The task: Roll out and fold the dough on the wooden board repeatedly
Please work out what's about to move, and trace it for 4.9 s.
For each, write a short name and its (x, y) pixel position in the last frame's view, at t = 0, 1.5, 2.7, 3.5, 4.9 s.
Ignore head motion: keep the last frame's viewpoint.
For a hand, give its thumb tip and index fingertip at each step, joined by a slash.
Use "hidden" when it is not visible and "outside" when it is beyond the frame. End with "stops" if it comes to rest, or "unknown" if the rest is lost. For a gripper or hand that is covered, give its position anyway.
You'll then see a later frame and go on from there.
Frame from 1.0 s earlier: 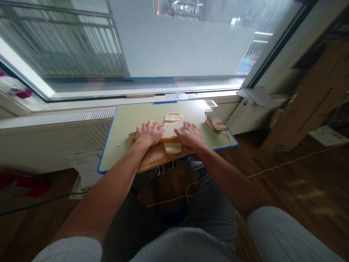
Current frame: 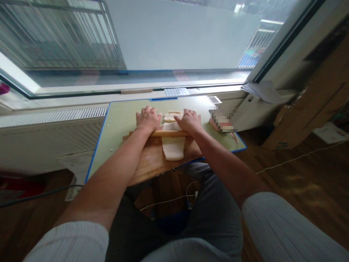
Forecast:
wooden rolling pin: (165, 134) (167, 141) (167, 138) (165, 138) (166, 142)
left hand: (161, 114)/(158, 112) (162, 129)/(159, 125) (164, 124)/(158, 121) (164, 123)/(158, 120) (164, 130)/(159, 126)
right hand: (176, 116)/(183, 113) (178, 131)/(186, 123) (177, 127)/(186, 120) (175, 126)/(182, 118) (175, 133)/(182, 126)

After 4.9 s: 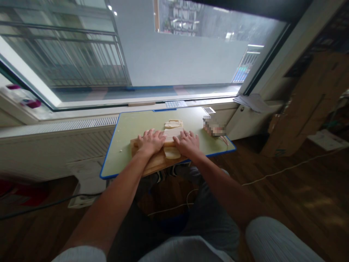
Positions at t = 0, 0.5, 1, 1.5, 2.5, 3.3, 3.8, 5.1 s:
wooden rolling pin: (166, 145) (165, 136) (165, 143) (165, 148) (163, 136) (143, 133) stops
pale strip of dough: (172, 138) (172, 138) (172, 138) (172, 138) (172, 138) (173, 139) (173, 139) (173, 126)
left hand: (165, 134)/(160, 132) (166, 122)/(160, 120) (165, 135)/(162, 131) (163, 145)/(161, 137) (166, 142)/(166, 140) (150, 137)/(148, 135) (150, 137)/(148, 135) (167, 131)/(166, 137)
right hand: (174, 137)/(180, 132) (174, 125)/(181, 121) (175, 139)/(180, 133) (174, 150)/(180, 140) (175, 130)/(177, 125) (176, 124)/(178, 123) (175, 125)/(177, 123) (169, 109)/(175, 107)

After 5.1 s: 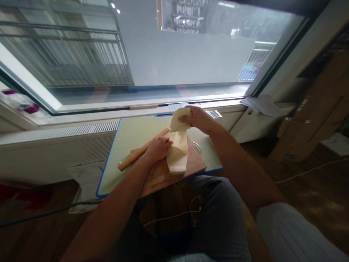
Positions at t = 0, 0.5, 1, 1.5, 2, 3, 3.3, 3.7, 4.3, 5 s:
wooden rolling pin: (145, 148) (145, 148) (131, 137) (140, 140) (144, 142) stops
pale strip of dough: (178, 140) (180, 140) (180, 140) (180, 140) (179, 139) (182, 126) (185, 125) (192, 143) (178, 142) (167, 130)
left hand: (171, 141)/(170, 147) (173, 142)/(172, 146) (156, 138)/(154, 132) (143, 141)/(145, 136) (172, 167)/(173, 156) (171, 149)/(172, 149) (171, 146)/(171, 146) (175, 142)/(175, 137) (165, 149)/(161, 147) (155, 130)/(144, 123)
right hand: (175, 119)/(180, 116) (177, 122)/(182, 116) (181, 121)/(183, 115) (178, 119)/(181, 114) (177, 119)/(181, 114) (183, 103)/(185, 97) (189, 102)/(193, 99) (199, 120)/(202, 116) (186, 121)/(189, 126) (192, 120)/(193, 122)

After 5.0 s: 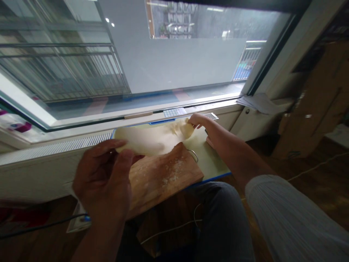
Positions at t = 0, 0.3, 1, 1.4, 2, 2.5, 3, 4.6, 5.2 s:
pale strip of dough: (158, 140) (167, 152) (169, 143) (170, 111) (157, 88) (172, 155) (180, 143) (179, 144) (176, 149)
left hand: (134, 149)/(121, 143) (140, 161)/(132, 156) (143, 137)/(134, 132) (139, 72)/(134, 62) outside (152, 181)/(146, 177) (168, 176)/(163, 166) (168, 176)/(170, 173) (165, 176)/(167, 173)
right hand: (187, 126)/(188, 127) (186, 125)/(188, 123) (195, 141)/(190, 131) (185, 139)/(188, 134) (187, 116)/(185, 118) (190, 120)/(188, 121) (194, 103)/(192, 102) (188, 117)/(187, 120) (183, 126)/(182, 126)

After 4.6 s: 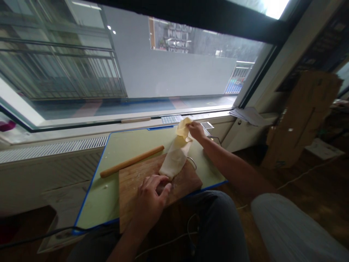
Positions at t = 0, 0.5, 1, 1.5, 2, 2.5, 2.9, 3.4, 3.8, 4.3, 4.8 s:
pale strip of dough: (178, 151) (176, 156) (175, 157) (176, 156) (177, 155) (180, 149) (177, 147) (169, 149) (171, 150) stops
left hand: (167, 184)/(169, 181) (165, 183)/(166, 181) (164, 183)/(165, 183) (163, 182)/(165, 182) (165, 183)/(167, 168) (177, 175)/(176, 167) (179, 173)/(177, 165) (181, 172)/(176, 169) (136, 185)/(127, 176) (142, 166)/(137, 158) (139, 156)/(137, 154)
right hand: (187, 125)/(185, 128) (181, 134)/(181, 134) (179, 133)/(181, 133) (182, 141)/(185, 137) (184, 142)/(184, 137) (185, 133)/(183, 132) (177, 127)/(176, 125) (171, 128)/(169, 126) unknown

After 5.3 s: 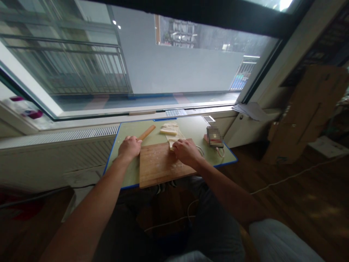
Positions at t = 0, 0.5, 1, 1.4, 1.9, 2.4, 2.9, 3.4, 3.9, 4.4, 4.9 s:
wooden rolling pin: (136, 141) (146, 147) (149, 147) (171, 145) (171, 143) (172, 144) (172, 150) (172, 150) (171, 147) (173, 155) (170, 146)
left hand: (140, 141)/(138, 142) (147, 149)/(145, 148) (150, 147)/(149, 146) (172, 144)/(171, 145) (163, 136)/(161, 135) (163, 137)/(157, 134) (163, 144)/(161, 142) (164, 141)/(161, 133) (162, 137)/(159, 133) (163, 146)/(160, 141) (160, 132)/(158, 130)
right hand: (174, 149)/(174, 151) (175, 147)/(174, 150) (166, 157)/(166, 146) (184, 135)/(182, 132) (182, 136)/(182, 133) (182, 136)/(185, 129) (184, 145)/(186, 139) (180, 140)/(183, 133) (181, 137)/(186, 132) (183, 146)/(185, 140) (178, 133)/(184, 130)

